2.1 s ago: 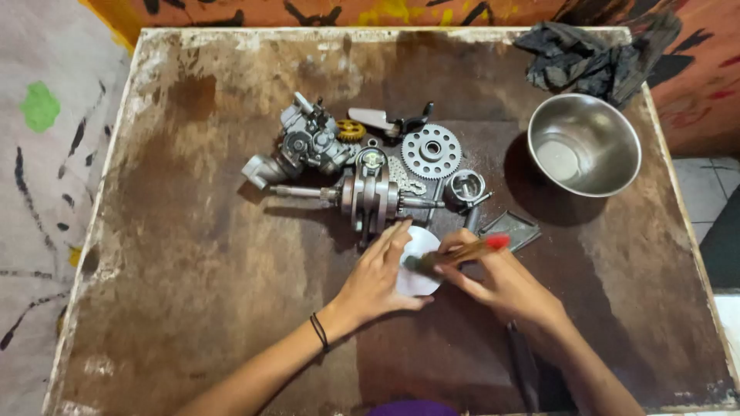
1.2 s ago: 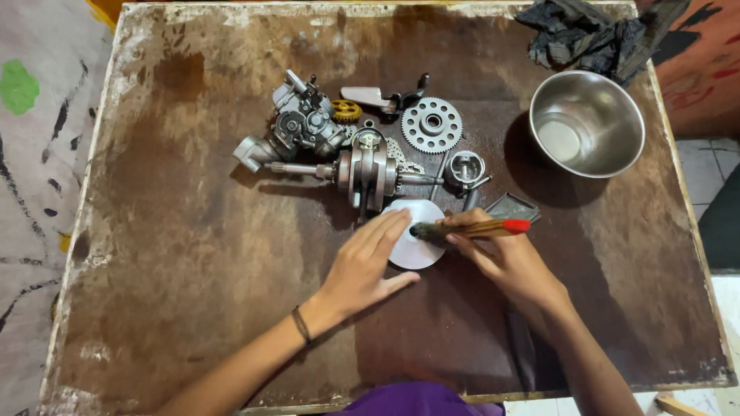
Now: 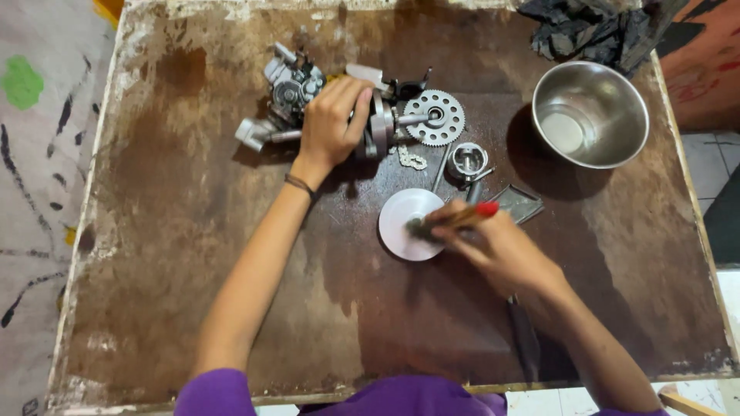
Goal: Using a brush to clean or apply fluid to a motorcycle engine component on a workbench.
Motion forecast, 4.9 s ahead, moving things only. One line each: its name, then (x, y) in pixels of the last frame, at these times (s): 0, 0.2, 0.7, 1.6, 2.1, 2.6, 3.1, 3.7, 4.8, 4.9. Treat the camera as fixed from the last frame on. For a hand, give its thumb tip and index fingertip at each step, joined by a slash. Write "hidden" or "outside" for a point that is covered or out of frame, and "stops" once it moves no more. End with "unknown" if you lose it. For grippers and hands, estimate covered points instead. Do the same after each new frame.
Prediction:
wooden paintbrush with red tip: (456, 220) (443, 223) (458, 219) (455, 234) (450, 225) (453, 208) (432, 229) (445, 194) (397, 242) (400, 243)
left hand: (367, 93)/(367, 90) (371, 90)/(371, 86) (372, 127)/(354, 107) (390, 181)/(362, 98) (403, 255)/(379, 179) (418, 271)/(400, 185) (416, 271)/(393, 180) (416, 272)/(394, 178) stops
right hand: (438, 235)/(430, 223) (430, 235)/(423, 220) (441, 230)/(438, 214) (437, 245)/(432, 229) (434, 231)/(432, 214) (436, 215)/(435, 202) (420, 245)/(415, 230) (430, 214)/(425, 202) (401, 254)/(389, 227) (404, 263)/(395, 249)

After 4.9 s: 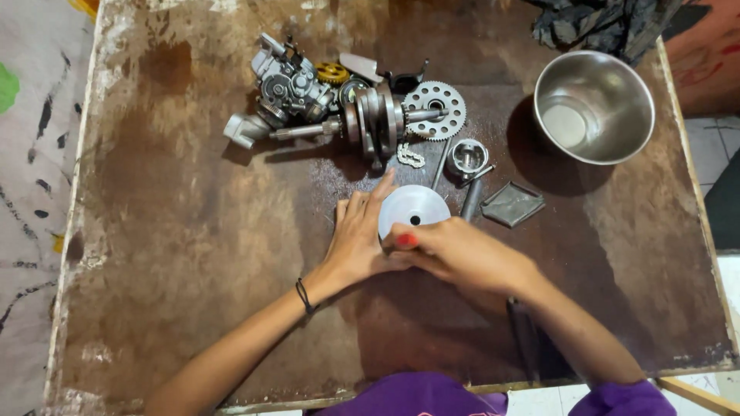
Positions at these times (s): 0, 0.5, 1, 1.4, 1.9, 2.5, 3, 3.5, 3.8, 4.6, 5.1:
wooden paintbrush with red tip: (400, 242) (415, 233) (435, 208) (447, 192) (439, 211) (456, 189) (455, 179) (441, 186) (438, 196) (453, 198) (449, 200)
left hand: (413, 266)/(387, 170) (415, 269)/(387, 172) (419, 268)/(393, 173) (413, 263)/(395, 174) (417, 262)/(388, 172) (415, 262)/(387, 173) (416, 263)/(388, 174) (414, 263)/(388, 174) (412, 264)/(386, 175) (389, 260)/(371, 164) (389, 259)/(381, 198)
right hand: (406, 262)/(395, 248) (412, 254)/(406, 243) (423, 239)/(413, 224) (433, 217)/(424, 206) (430, 233)/(423, 221) (452, 209)/(458, 201) (444, 195)/(441, 180) (424, 208)/(418, 194) (423, 218)/(416, 207) (440, 219)/(437, 208) (437, 226)/(433, 215)

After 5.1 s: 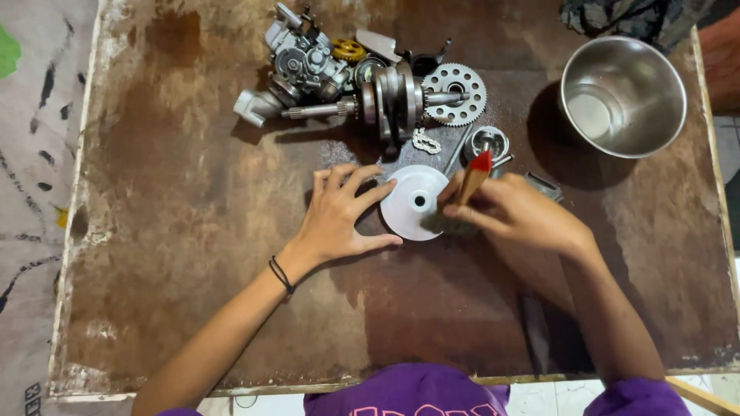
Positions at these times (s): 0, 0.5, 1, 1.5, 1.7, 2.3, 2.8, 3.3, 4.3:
wooden paintbrush with red tip: (465, 188) (464, 187) (445, 190) (444, 162) (405, 174) (410, 168) (385, 199) (397, 230) (464, 224)
left hand: (397, 246)/(393, 184) (396, 239)/(390, 182) (397, 244)/(399, 181) (397, 242)/(380, 172) stops
right hand: (451, 214)/(447, 203) (449, 206)/(446, 193) (431, 204)/(438, 199) (427, 176)/(425, 162) (400, 192)/(396, 177) (407, 185)/(419, 177) (396, 211)/(378, 184) (406, 240)/(393, 223) (449, 235)/(445, 217)

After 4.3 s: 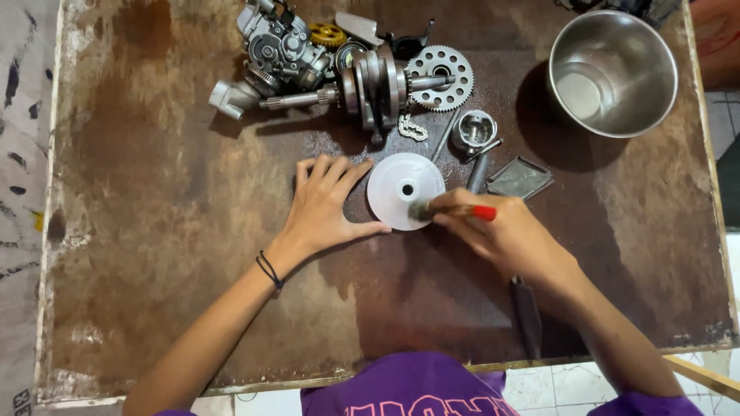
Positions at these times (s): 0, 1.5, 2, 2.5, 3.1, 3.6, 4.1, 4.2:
wooden paintbrush with red tip: (453, 211) (458, 214) (466, 199) (441, 220) (456, 202) (432, 196) (403, 219) (412, 211)
right hand: (438, 224)/(434, 205) (438, 227)/(432, 210) (444, 206)/(442, 190) (424, 229)/(418, 209) (439, 216)/(429, 202) (421, 207)/(412, 190) (414, 236)/(389, 204) (405, 228)/(394, 212)

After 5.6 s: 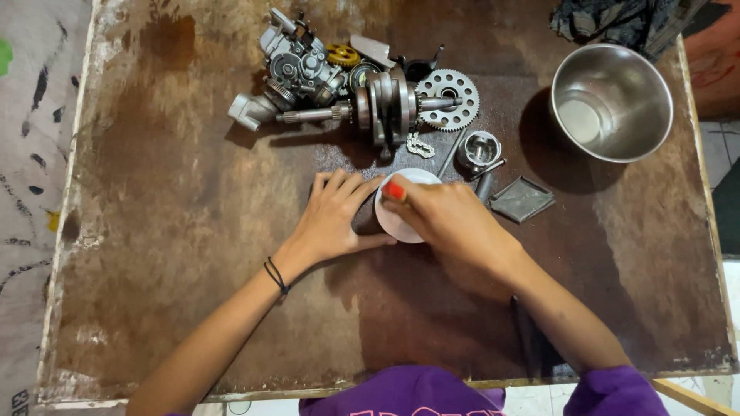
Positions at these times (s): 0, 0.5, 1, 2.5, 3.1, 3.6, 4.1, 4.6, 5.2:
wooden paintbrush with red tip: (392, 195) (381, 205) (384, 195) (380, 207) (392, 195) (409, 191) (411, 195) (412, 191) (422, 204)
right hand: (394, 208)/(394, 193) (382, 228)/(379, 210) (397, 203)/(386, 182) (384, 219)/(376, 194) (389, 213)/(381, 190) (400, 207)/(411, 198) (400, 218)/(411, 209) (408, 209)/(412, 196) (416, 217)/(409, 205)

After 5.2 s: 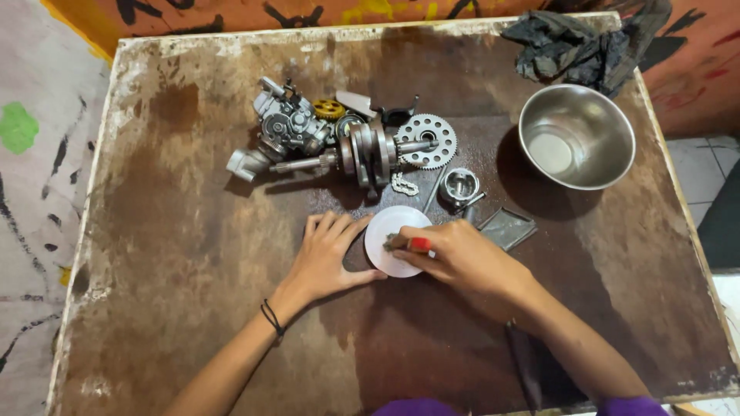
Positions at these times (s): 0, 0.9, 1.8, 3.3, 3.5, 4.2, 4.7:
wooden paintbrush with red tip: (408, 243) (416, 239) (402, 259) (409, 250) (420, 234) (418, 236) (412, 241)
left hand: (382, 279)/(370, 216) (382, 281)/(370, 217) (381, 281)/(369, 217) (381, 281)/(367, 217) (380, 280)/(367, 216) outside (287, 387)/(288, 361)
right hand: (403, 255)/(396, 244) (408, 253)/(403, 244) (394, 279)/(395, 269) (400, 267)/(396, 261) (407, 252)/(409, 246) (406, 254)/(402, 242) (400, 262)/(407, 256)

